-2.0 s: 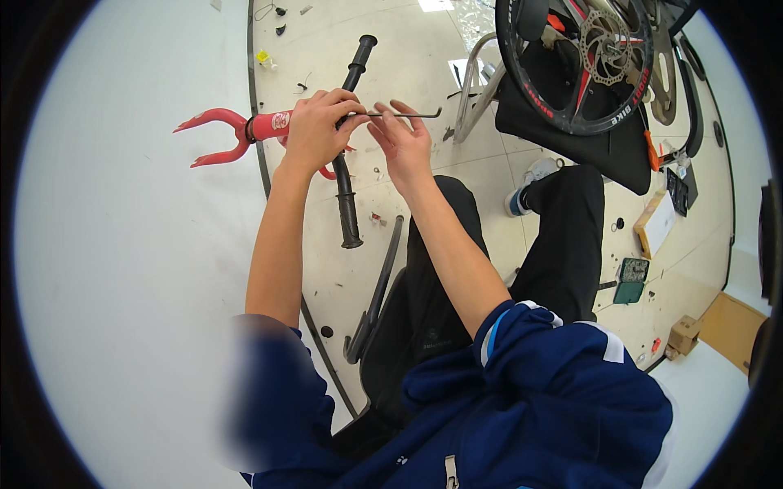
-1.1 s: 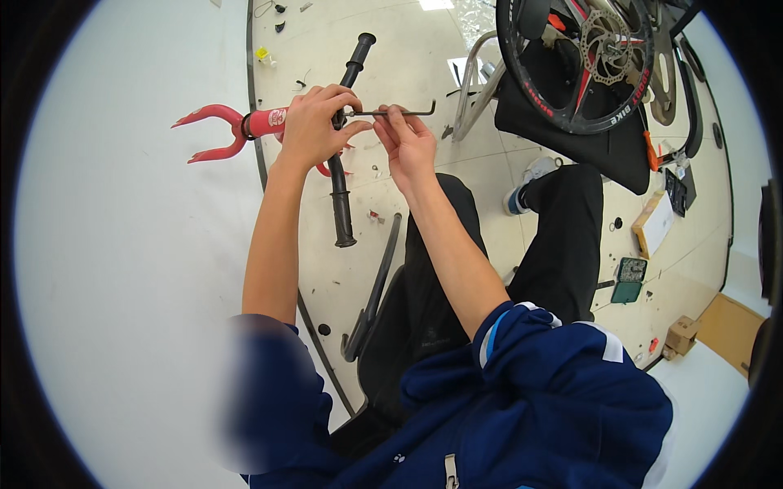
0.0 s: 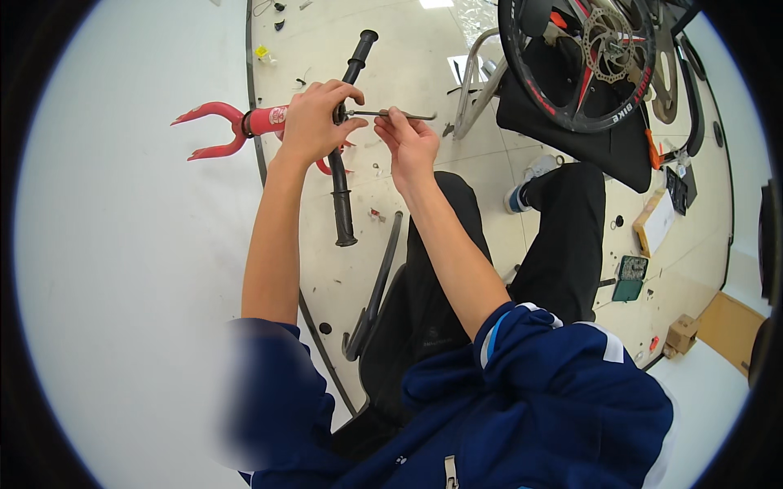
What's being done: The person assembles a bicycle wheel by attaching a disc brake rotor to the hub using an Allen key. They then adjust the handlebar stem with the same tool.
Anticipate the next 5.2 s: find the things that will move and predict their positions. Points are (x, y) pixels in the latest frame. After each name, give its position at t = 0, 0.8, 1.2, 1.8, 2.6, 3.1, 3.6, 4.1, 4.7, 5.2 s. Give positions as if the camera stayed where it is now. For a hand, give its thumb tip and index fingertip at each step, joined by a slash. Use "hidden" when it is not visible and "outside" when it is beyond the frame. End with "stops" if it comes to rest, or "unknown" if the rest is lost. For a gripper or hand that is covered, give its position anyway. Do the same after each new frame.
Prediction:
right hand: (395, 108)/(391, 112) (387, 111)/(385, 109) (387, 101)/(382, 100) (380, 104)/(380, 106) (380, 103)/(377, 97) (383, 104)/(376, 94) (375, 105)/(373, 101) (370, 106)/(375, 111) (383, 108)/(381, 108) (380, 109)/(380, 107)

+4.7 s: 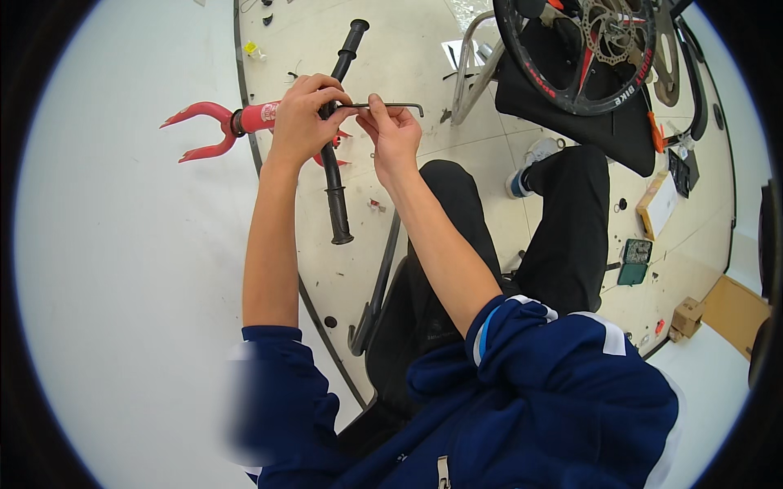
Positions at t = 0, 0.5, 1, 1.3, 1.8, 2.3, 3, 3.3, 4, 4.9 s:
red bike frame with fork and black handlebar: (263, 116) (261, 117) (257, 119) (257, 118) (257, 117) (256, 118) (254, 117) (244, 121) (243, 124) (245, 127)
long black Allen key: (385, 105) (379, 102) (375, 98) (376, 96) (375, 101) (373, 101) (367, 99) (361, 100) (355, 101) (347, 92)
left hand: (350, 106)/(346, 99) (348, 106)/(343, 97) (345, 105)/(339, 98) (344, 106)/(340, 101) (344, 108)/(339, 100) (339, 107)/(337, 99) (343, 116)/(335, 90) (325, 142)/(310, 94) (317, 120)/(304, 98) (221, 150)/(219, 132)
right hand: (373, 98)/(371, 98) (370, 99)/(370, 97) (371, 95)/(367, 91) (372, 95)/(368, 91) (367, 97)/(364, 95) (367, 96)/(363, 94) (397, 100)/(394, 94) (391, 99)/(389, 93) (377, 95)/(382, 115) (376, 89)/(379, 105)

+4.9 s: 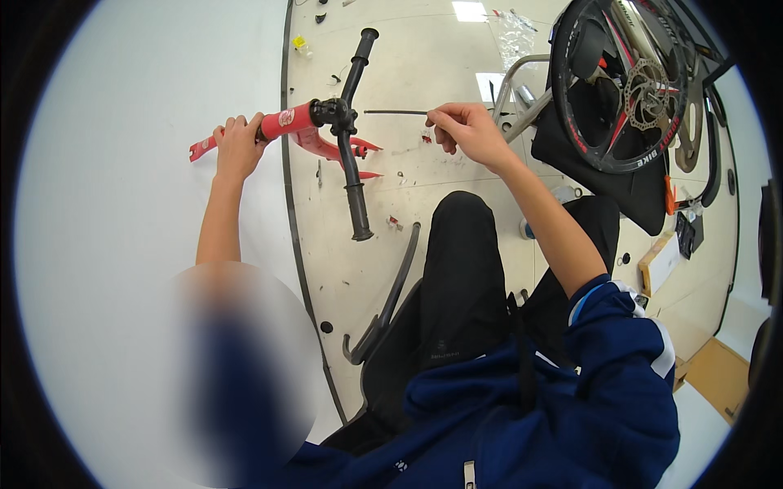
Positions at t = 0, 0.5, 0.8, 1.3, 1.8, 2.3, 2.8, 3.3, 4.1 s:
red bike frame with fork and black handlebar: (289, 120) (299, 116) (300, 115) (306, 115) (300, 125) (258, 187) (284, 254) (331, 273) (367, 227)
long black Allen key: (403, 111) (400, 109) (401, 112) (411, 109) (657, 187) (636, 183) (641, 185) (651, 186) (641, 181)
left hand: (260, 137)/(262, 119) (267, 131)/(269, 114) (268, 132)/(269, 116) (272, 129)/(274, 114) (263, 147)/(257, 130) (252, 208)/(237, 204) (300, 256)/(290, 263) (351, 270)/(342, 269) (312, 322)/(307, 325)
right hand: (431, 115)/(429, 130) (426, 113)/(422, 125) (424, 116)/(424, 132) (435, 105)/(439, 122) (655, 202)/(643, 204) (635, 193)/(627, 192) (650, 193)/(643, 190) (660, 186)/(659, 189) (648, 187)/(651, 186)

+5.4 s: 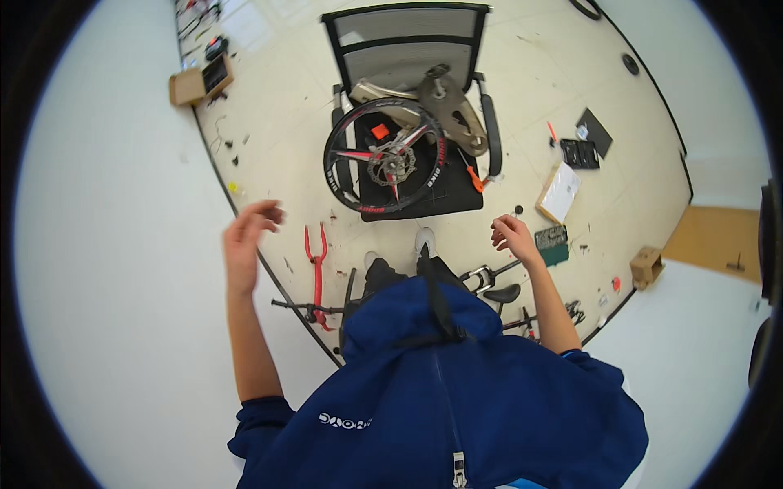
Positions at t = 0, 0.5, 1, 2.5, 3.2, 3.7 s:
left hand: (262, 216)/(276, 207) (417, 342)/(420, 333) (397, 358)/(403, 354) (415, 348)/(413, 343) (416, 351)/(417, 348) (409, 353)/(410, 352)
right hand: (495, 221)/(492, 230) (438, 346)/(434, 337) (411, 367)/(407, 355) (428, 358)/(427, 352) (421, 360)/(423, 350) (418, 360)/(422, 352)

